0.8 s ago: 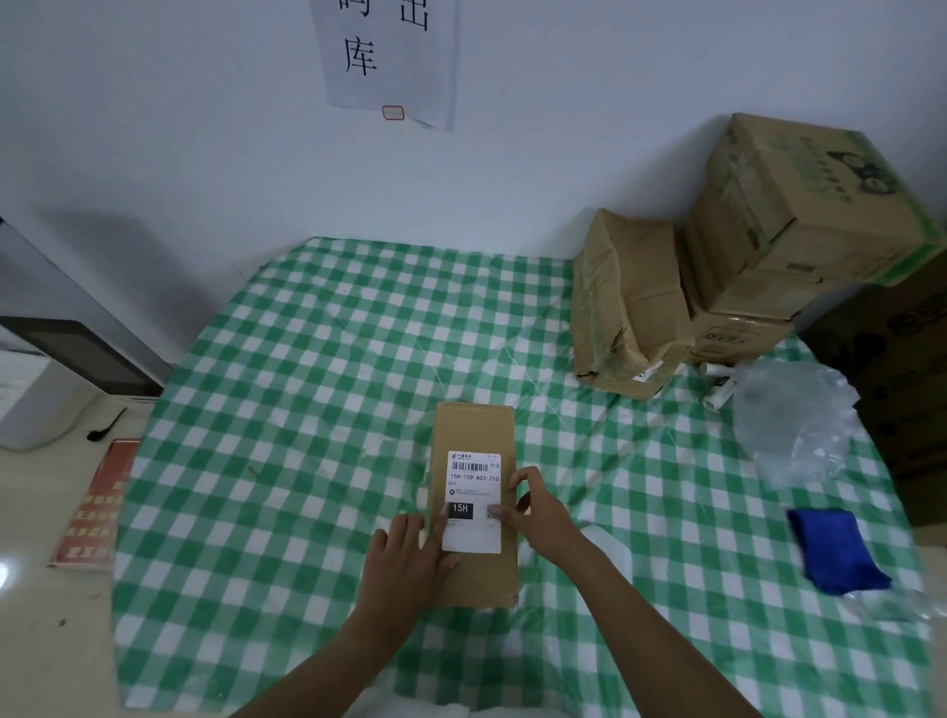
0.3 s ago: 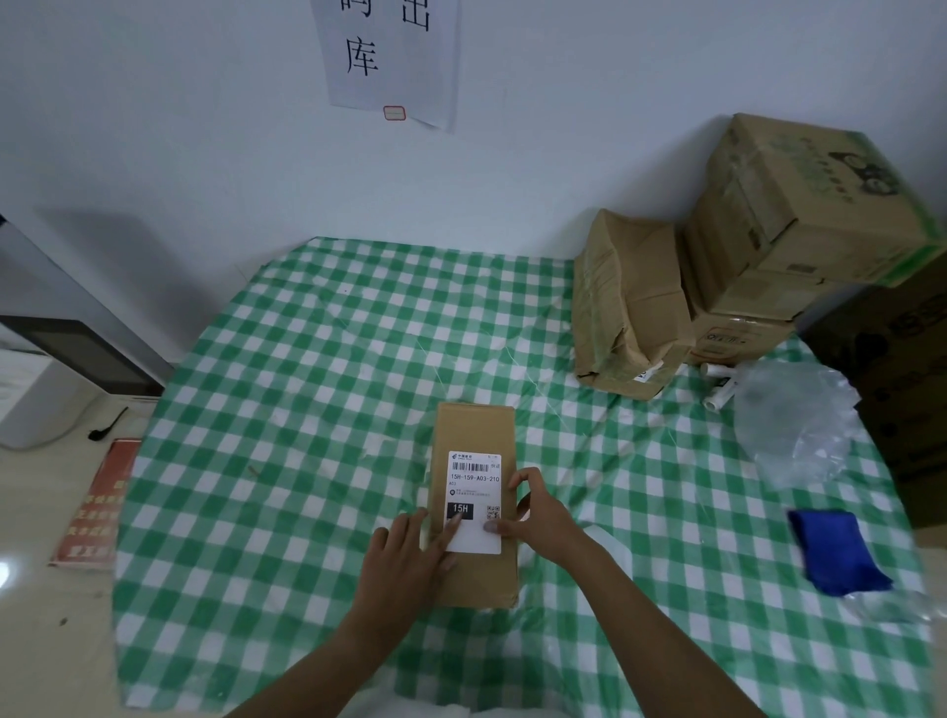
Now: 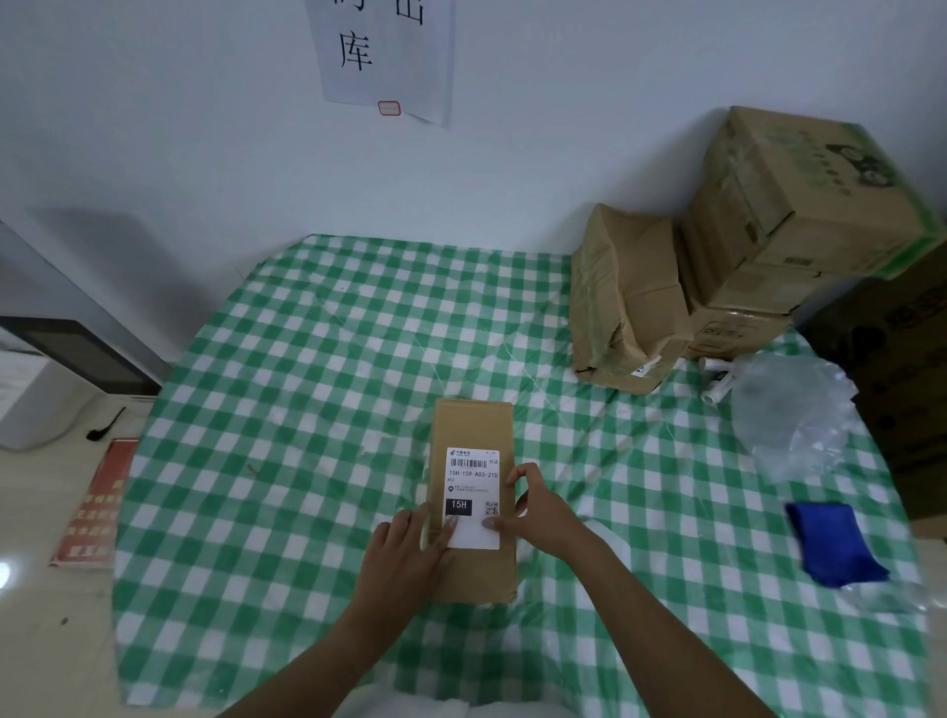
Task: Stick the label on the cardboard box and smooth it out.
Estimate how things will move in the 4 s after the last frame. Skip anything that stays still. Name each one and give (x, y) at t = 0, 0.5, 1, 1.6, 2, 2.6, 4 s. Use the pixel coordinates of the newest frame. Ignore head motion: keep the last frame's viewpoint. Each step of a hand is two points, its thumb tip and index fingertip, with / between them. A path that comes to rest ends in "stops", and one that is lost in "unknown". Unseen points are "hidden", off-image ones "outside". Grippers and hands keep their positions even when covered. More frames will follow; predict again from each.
left hand: (449, 556)/(448, 517) (442, 574)/(442, 532) (452, 592)/(440, 546) (452, 589)/(456, 557) (435, 582)/(444, 556) (430, 584)/(440, 557) (415, 493)/(421, 503)
right hand: (483, 524)/(510, 488) (486, 537)/(508, 490) (480, 552)/(507, 494) (463, 555)/(501, 494) (464, 555)/(504, 493) (490, 553)/(507, 498) (590, 592)/(591, 574)

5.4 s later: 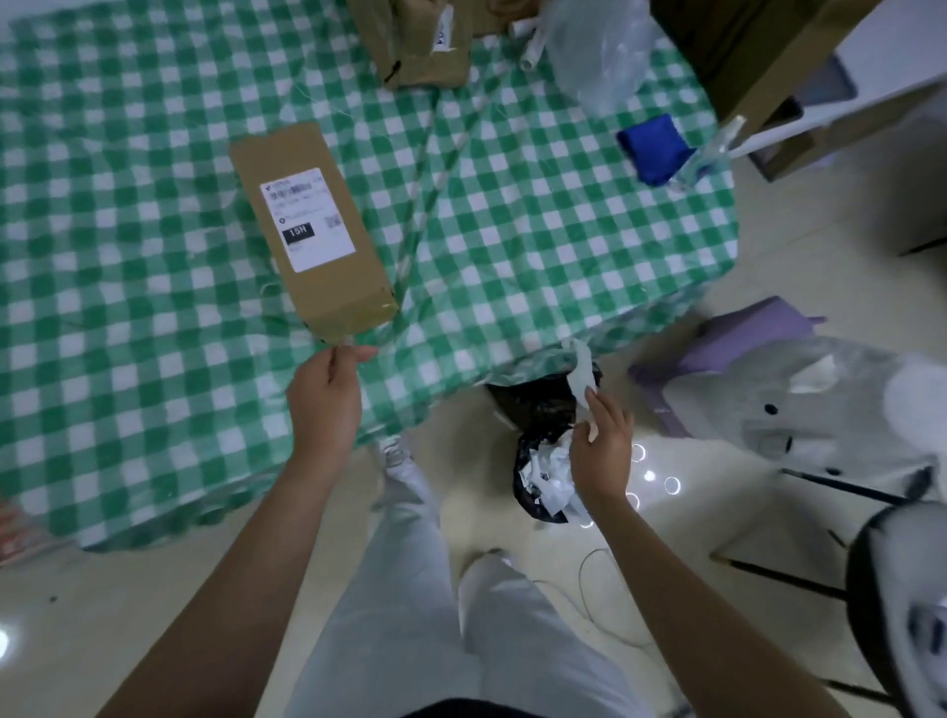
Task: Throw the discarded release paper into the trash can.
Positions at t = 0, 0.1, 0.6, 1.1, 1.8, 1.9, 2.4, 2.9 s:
white release paper: (583, 386) (600, 415) (652, 482) (600, 478) (557, 483) (557, 483) hidden hidden
left hand: (342, 344)/(375, 346) (363, 374)/(397, 374) (470, 329)/(494, 350) (535, 294)/(559, 317) (477, 277)/(505, 297) (478, 276)/(507, 296) (457, 226)/(498, 248) (291, 162)/(338, 170)
right hand: (589, 426)/(588, 396) (607, 464)/(608, 438) (643, 511)/(630, 515) (594, 492)/(589, 494) (559, 471)/(557, 483) (565, 465)/(564, 476) (605, 419)/(598, 420) (562, 270)/(556, 274)

